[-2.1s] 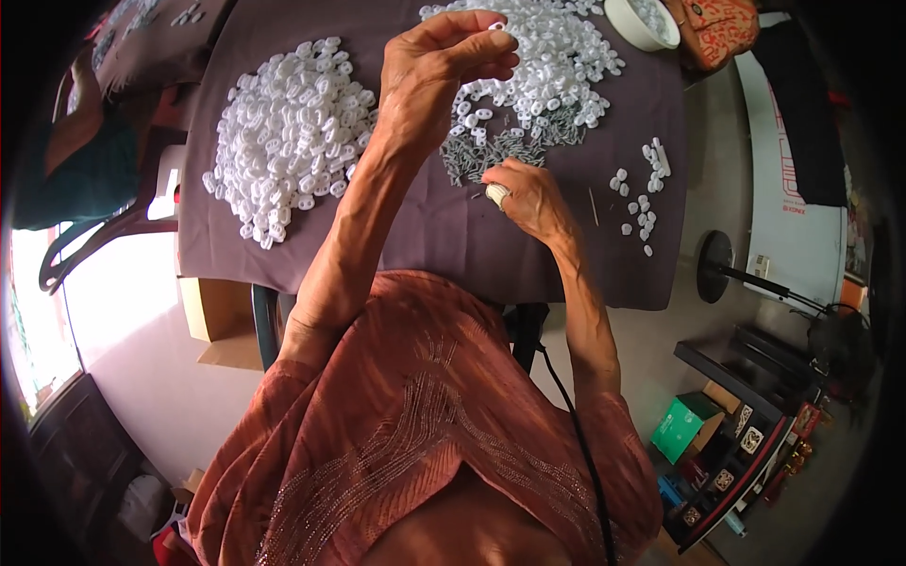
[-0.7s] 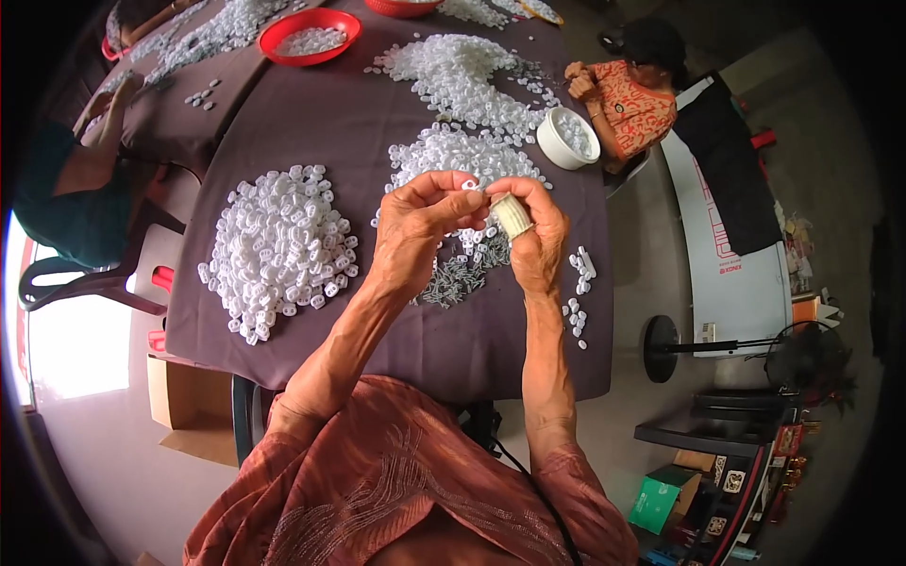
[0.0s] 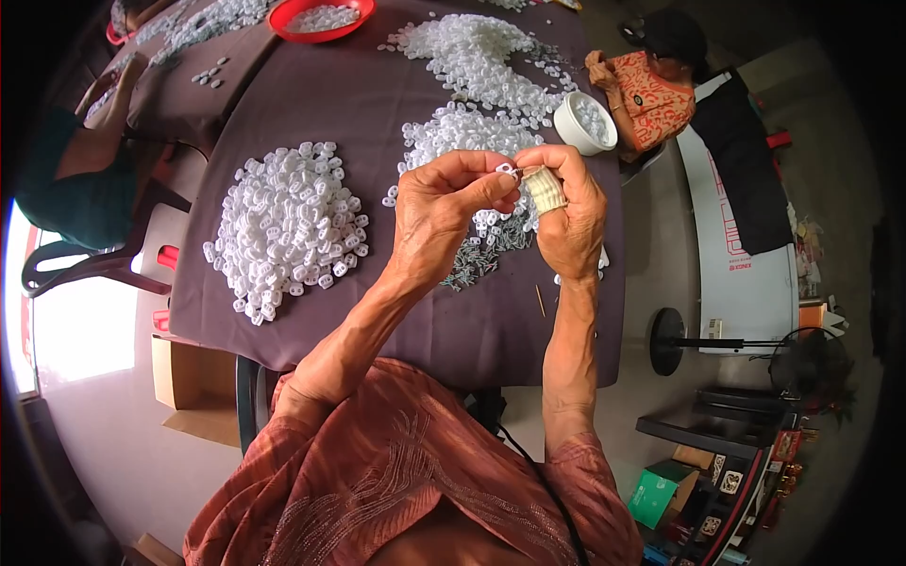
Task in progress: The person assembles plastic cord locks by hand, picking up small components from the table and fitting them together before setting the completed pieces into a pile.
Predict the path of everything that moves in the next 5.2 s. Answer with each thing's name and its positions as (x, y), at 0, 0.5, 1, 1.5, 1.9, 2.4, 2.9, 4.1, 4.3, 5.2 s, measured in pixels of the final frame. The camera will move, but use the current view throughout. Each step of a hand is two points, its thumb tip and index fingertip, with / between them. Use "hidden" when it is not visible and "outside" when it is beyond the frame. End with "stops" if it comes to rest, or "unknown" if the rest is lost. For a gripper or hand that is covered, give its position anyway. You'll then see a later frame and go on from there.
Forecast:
white plastic cord lock plunger: (505, 170) (506, 172) (496, 169) (461, 148) (461, 152) (488, 174) (498, 178) (506, 179) stops
white plastic cord lock body: hidden hidden hidden hidden (466, 209) (527, 188) (524, 186) (535, 176) stops
left hand: (509, 177)/(510, 169) (513, 181)/(512, 173) (500, 172)/(499, 169) (461, 154)/(464, 150) (463, 157)/(464, 154) (490, 179)/(490, 177) (500, 183)/(500, 179) (508, 186)/(509, 180) (514, 188)/(513, 185) (517, 187)/(517, 184)
right hand: (544, 185)/(528, 161) (550, 191)/(527, 165) (531, 180)/(514, 157) (464, 220)/(453, 211) (476, 209)/(475, 207) (535, 194)/(526, 178) (536, 204)/(531, 177) (550, 185)/(538, 165) stops

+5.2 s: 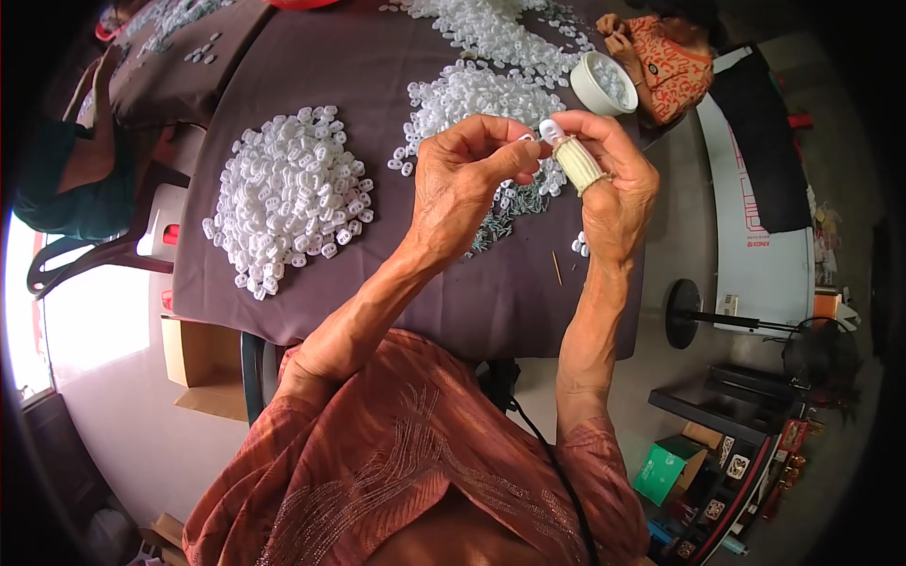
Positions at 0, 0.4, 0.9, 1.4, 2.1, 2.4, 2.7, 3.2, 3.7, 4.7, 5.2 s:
white plastic cord lock plunger: (527, 139) (536, 140) (537, 137) (535, 146) (542, 152) (542, 159) (540, 165) hidden hidden (538, 156) (533, 156)
white plastic cord lock body: (551, 130) (551, 132) (546, 141) (545, 147) (549, 155) (549, 162) (546, 167) (548, 170) (548, 175) (545, 160) (537, 156)
left hand: (533, 146)/(533, 143) (543, 151)/(539, 142) (533, 142)/(534, 145) (520, 131)/(529, 143) (532, 139)/(536, 147) (534, 144)/(539, 153) (532, 148)/(536, 158) (536, 153)/(539, 161) (538, 158)/(542, 163) (527, 157)/(537, 159) (528, 160)/(532, 159)
right hand: (569, 146)/(559, 121) (568, 148)/(560, 121) (560, 159)/(549, 129) (554, 167)/(548, 126) (554, 177)/(550, 137) (553, 180)/(551, 140) (555, 185)/(550, 145) (561, 183)/(553, 149) (557, 181)/(556, 155) (554, 178)/(551, 145) (552, 171)/(549, 157)

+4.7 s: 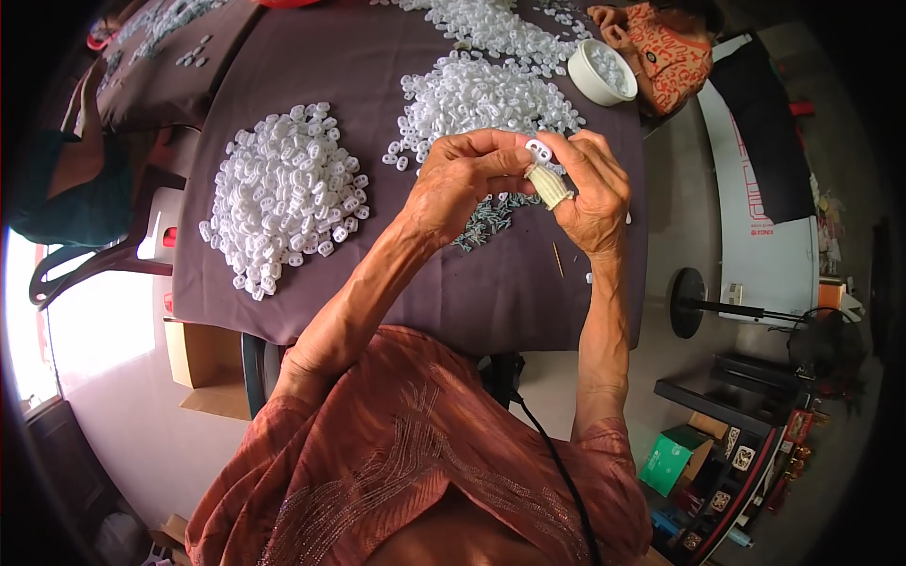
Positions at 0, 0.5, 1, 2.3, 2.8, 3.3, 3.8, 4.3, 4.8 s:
left hand: (522, 148)/(533, 149) (523, 151)/(527, 149) (525, 156)/(524, 159) (288, 171)/(280, 164) (471, 188)/(478, 196) (457, 230)/(457, 236) (433, 194)/(430, 189) (432, 193)/(429, 190) (447, 164)/(450, 166)
right hand: (551, 168)/(546, 135) (549, 161)/(545, 147) (547, 160)/(537, 148) (489, 182)/(481, 172) (492, 184)/(484, 181) (494, 232)/(475, 226) (493, 222)/(481, 218) (498, 216)/(487, 210) (507, 186)/(491, 179)

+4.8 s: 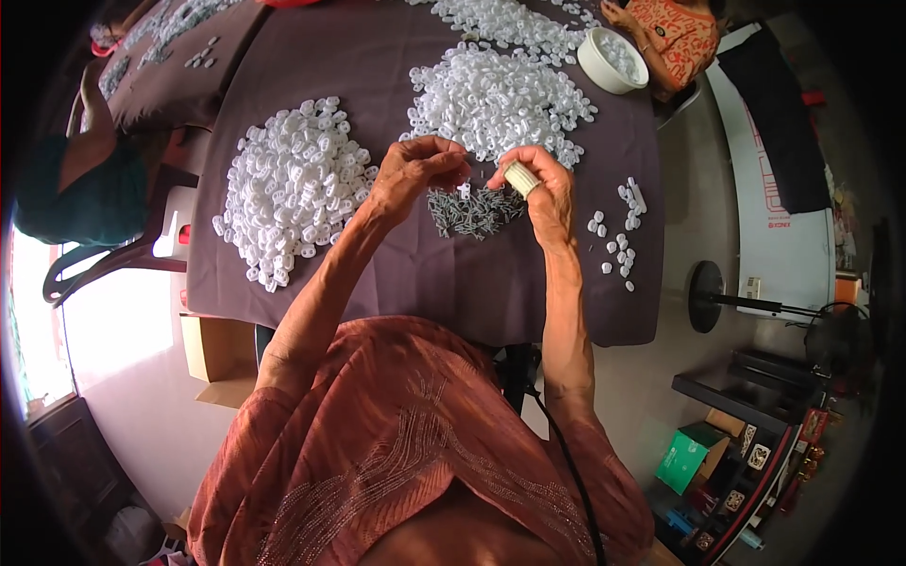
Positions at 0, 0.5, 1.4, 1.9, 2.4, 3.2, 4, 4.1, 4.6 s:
white plastic cord lock plunger: hidden hidden (540, 112) (550, 117) (550, 121) (537, 118) (451, 74) (437, 72) hidden
small metal spring: hidden hidden (560, 116) (567, 122) (566, 129) (554, 121) (463, 75) (450, 73) hidden
left hand: (457, 153)/(460, 156) (446, 178)/(441, 172) (539, 120)/(542, 117) (550, 126)/(549, 126) (550, 129)/(549, 129) (534, 124)/(537, 122) (447, 78)/(453, 72) (433, 75)/(438, 71) (448, 86)/(454, 76)
right hand: (518, 174)/(502, 167) (508, 184)/(497, 178) (582, 121)/(573, 108) (586, 126)/(574, 114) (580, 130)/(574, 119) (577, 127)/(567, 104) (493, 179)/(479, 167) (484, 169)/(472, 157) (508, 137)/(493, 128)

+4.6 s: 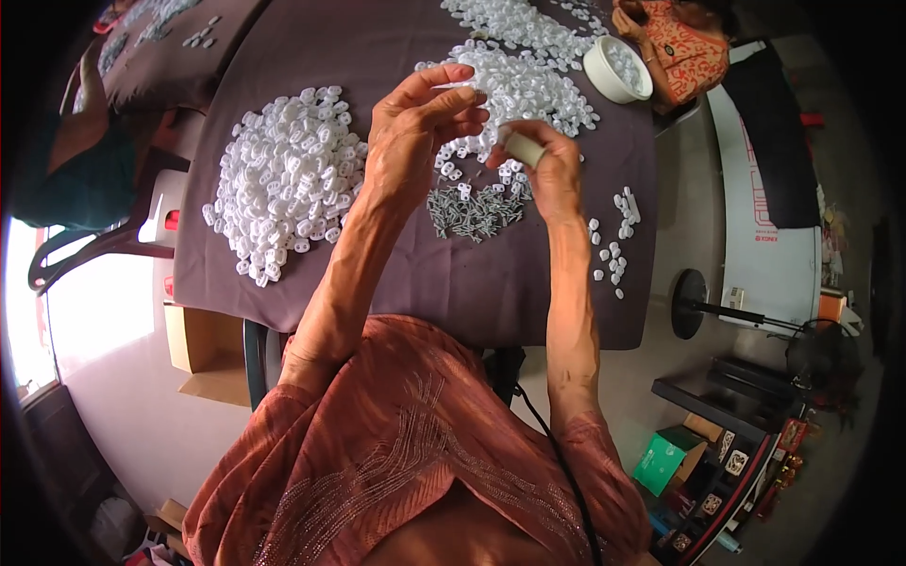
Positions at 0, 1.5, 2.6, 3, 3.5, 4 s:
white plastic cord lock body: (504, 133) (552, 151) (577, 115) (584, 111) (581, 118) (577, 122)
left hand: (465, 88)/(470, 78) (537, 157)/(530, 152) (556, 133)/(553, 130) (559, 137)/(561, 131) stops
right hand: (515, 143)/(501, 132) (581, 161)/(568, 137) (595, 127)/(585, 118) (604, 125)/(590, 116) (601, 133)/(592, 120) (595, 138)/(585, 127)

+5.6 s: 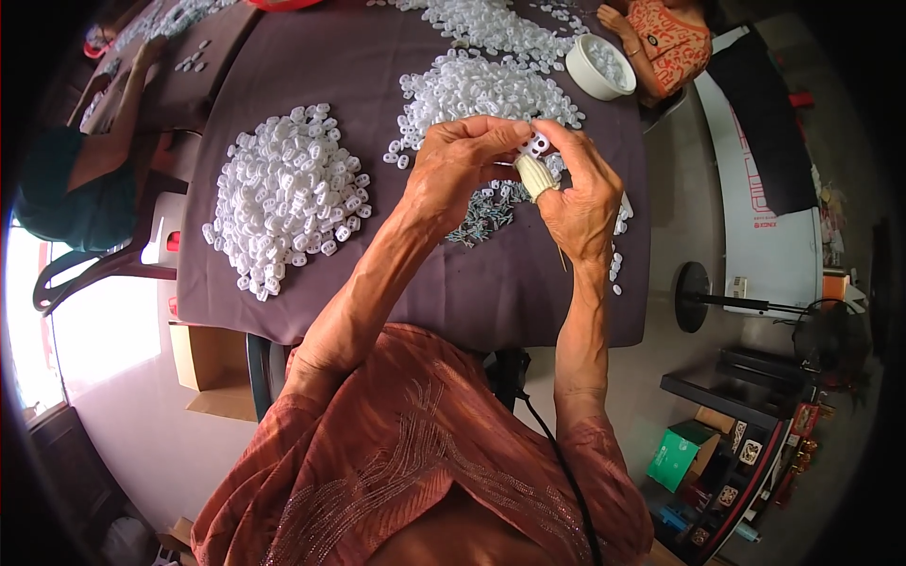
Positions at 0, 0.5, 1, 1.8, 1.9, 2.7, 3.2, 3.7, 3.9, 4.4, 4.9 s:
white plastic cord lock plunger: (529, 144) (531, 151) (530, 152) hidden hidden hidden (512, 172) hidden hidden hidden hidden
white plastic cord lock body: (539, 143) (537, 147) (536, 149) (538, 158) (537, 158) (523, 164) (516, 167) hidden hidden hidden hidden
left hand: (517, 123)/(526, 132) (518, 130)/(525, 140) (519, 134)/(522, 142) (525, 142)/(525, 149) (525, 143)/(525, 150) (519, 168)/(521, 175) (495, 156)/(503, 166) (299, 175)/(296, 165) (300, 176)/(295, 167) (429, 181)/(429, 173) (442, 200)/(443, 194)
right hand: (548, 166)/(540, 122) (542, 168)/(537, 128) (549, 170)/(539, 125) (543, 173)/(537, 137) (539, 172)/(537, 137) (542, 191)/(531, 168) (536, 190)/(536, 157) (509, 189)/(496, 175) (478, 192)/(470, 181) (470, 195)/(465, 187) (478, 205)/(473, 199)

